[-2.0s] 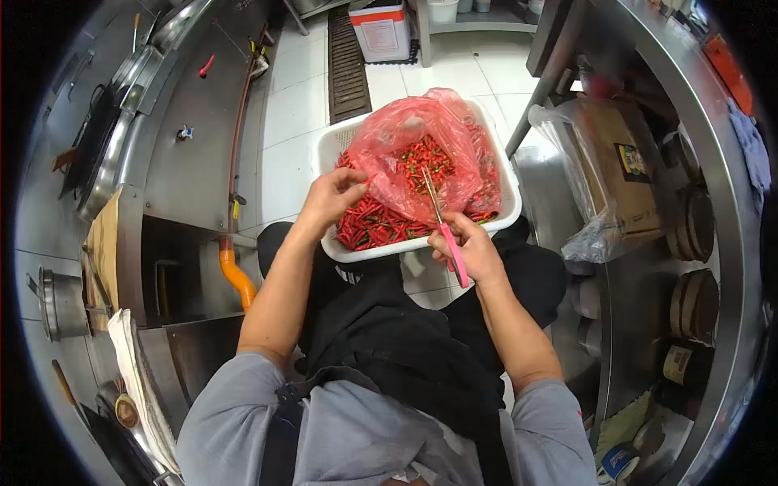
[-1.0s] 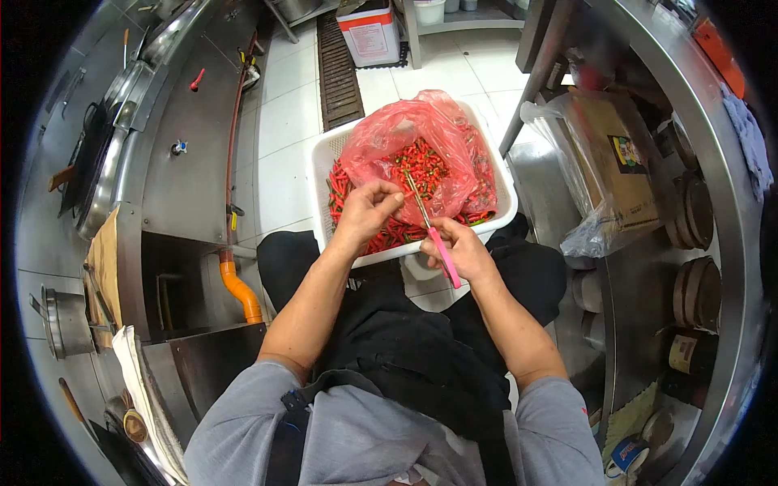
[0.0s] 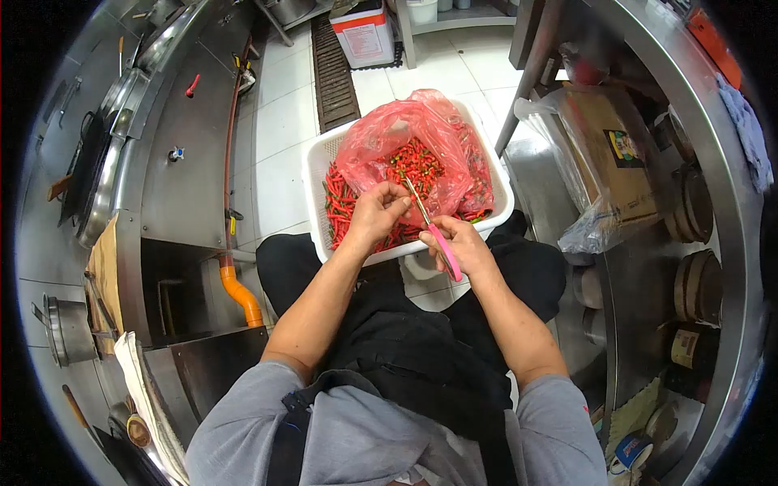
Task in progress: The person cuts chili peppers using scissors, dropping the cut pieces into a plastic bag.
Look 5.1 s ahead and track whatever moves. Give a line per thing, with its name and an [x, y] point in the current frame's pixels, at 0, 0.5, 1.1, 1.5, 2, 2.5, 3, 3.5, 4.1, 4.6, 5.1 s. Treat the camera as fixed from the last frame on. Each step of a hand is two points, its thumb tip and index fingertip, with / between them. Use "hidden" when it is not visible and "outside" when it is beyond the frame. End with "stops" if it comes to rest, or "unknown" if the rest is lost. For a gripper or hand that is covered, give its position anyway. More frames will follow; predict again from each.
pink-handled scissors: [430, 226] [445, 215] [454, 210] [455, 207] [457, 207] [461, 200] [460, 201] stops
left hand: [409, 200]/[408, 196] [358, 157]/[349, 138] [356, 139]/[352, 118] [333, 167]/[333, 160] [369, 163]/[352, 160] [364, 163]/[342, 170] [366, 164]/[344, 168] [361, 164]/[346, 166] [354, 210]/[352, 201] [357, 226]/[355, 216] [343, 222]/[342, 214]
right hand: [419, 236]/[423, 232] [435, 222]/[438, 218] [441, 217]/[447, 209] [442, 217]/[450, 203] [444, 211]/[450, 200] [450, 205]/[454, 195] [448, 206]/[451, 198] [444, 209]/[450, 198] stops

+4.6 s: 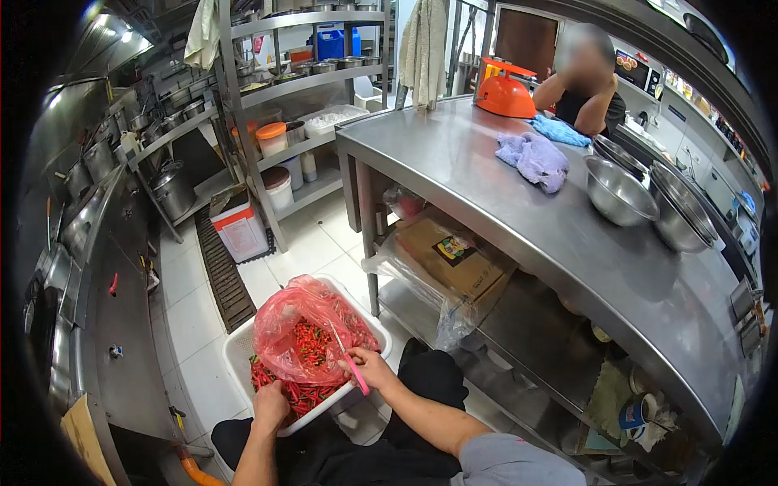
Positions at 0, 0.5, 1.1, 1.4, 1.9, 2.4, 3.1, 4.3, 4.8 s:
pink-handled scissors: [345, 355] [345, 356] [346, 356] [344, 356] [344, 356] [342, 356] [346, 360] [324, 380] [321, 379]
red chili pepper: hidden [268, 388] [297, 363] [297, 363] [306, 378] [304, 381] [297, 362] stops
left hand: [284, 397]/[279, 390] [271, 395]/[268, 390] [301, 366]/[299, 360] [303, 367]/[299, 359] [311, 382]/[308, 376] [308, 385]/[305, 379] [296, 366]/[296, 359] [291, 360]/[289, 357] [296, 365]/[295, 360]
right hand: [339, 363]/[341, 356] [339, 364]/[341, 356] [339, 363]/[341, 357] [337, 364]/[339, 356] [335, 364]/[339, 356] [336, 365]/[339, 357] [340, 366]/[345, 356] [318, 388]/[326, 380] [314, 387]/[323, 382]

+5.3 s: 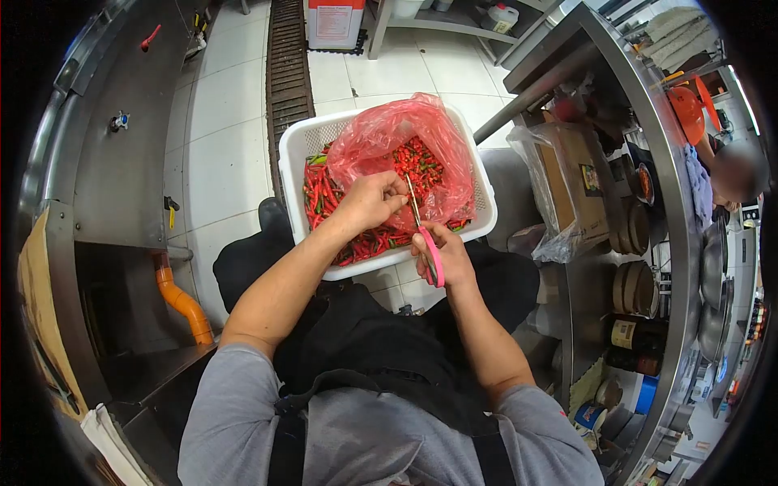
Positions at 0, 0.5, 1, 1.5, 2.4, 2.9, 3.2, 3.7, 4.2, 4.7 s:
pink-handled scissors: [421, 228] [430, 232] [453, 255] [443, 258] [422, 253] [415, 204] [423, 216] [424, 218] [432, 234] [427, 228]
red chili pepper: hidden hidden hidden hidden [396, 183] [387, 179] [390, 175] [399, 189] [396, 188] [403, 199]
left hand: [403, 200]/[400, 195] [400, 194]/[401, 187] [321, 196]/[328, 191] [323, 200]/[330, 189] [395, 189]/[392, 179] [383, 186]/[382, 175] [379, 185]/[377, 173] [394, 197]/[393, 188] [392, 196]/[385, 189] [401, 204]/[397, 198]
right hand: [412, 235]/[414, 228] [422, 237]/[423, 236] [444, 266]/[447, 249] [432, 273]/[438, 252] [416, 268]/[413, 251] [407, 209]/[407, 210] [414, 222]/[414, 223] [414, 222]/[415, 222] [424, 240]/[425, 241] [418, 232]/[418, 231]

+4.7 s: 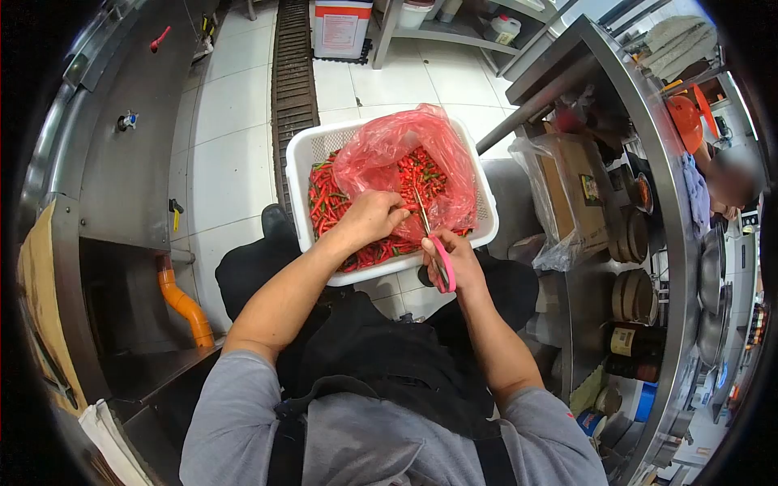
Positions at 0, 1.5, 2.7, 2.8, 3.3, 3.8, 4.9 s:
pink-handled scissors: [430, 236] [435, 233] [450, 225] [476, 231] [478, 228] [497, 232] [495, 238]
red chili pepper: [407, 208] [400, 194] hidden hidden hidden hidden hidden
left hand: [405, 213]/[402, 206] [398, 199]/[390, 197] [398, 176]/[406, 163] [388, 164]/[392, 148] [335, 169]/[327, 166] [337, 171]/[326, 167] [337, 183]/[334, 168]
right hand: [422, 240]/[422, 239] [427, 238]/[430, 235] [441, 229]/[443, 224] [463, 232]/[467, 219] [468, 233]/[479, 216] [491, 244]/[497, 226] [488, 255]/[494, 235]

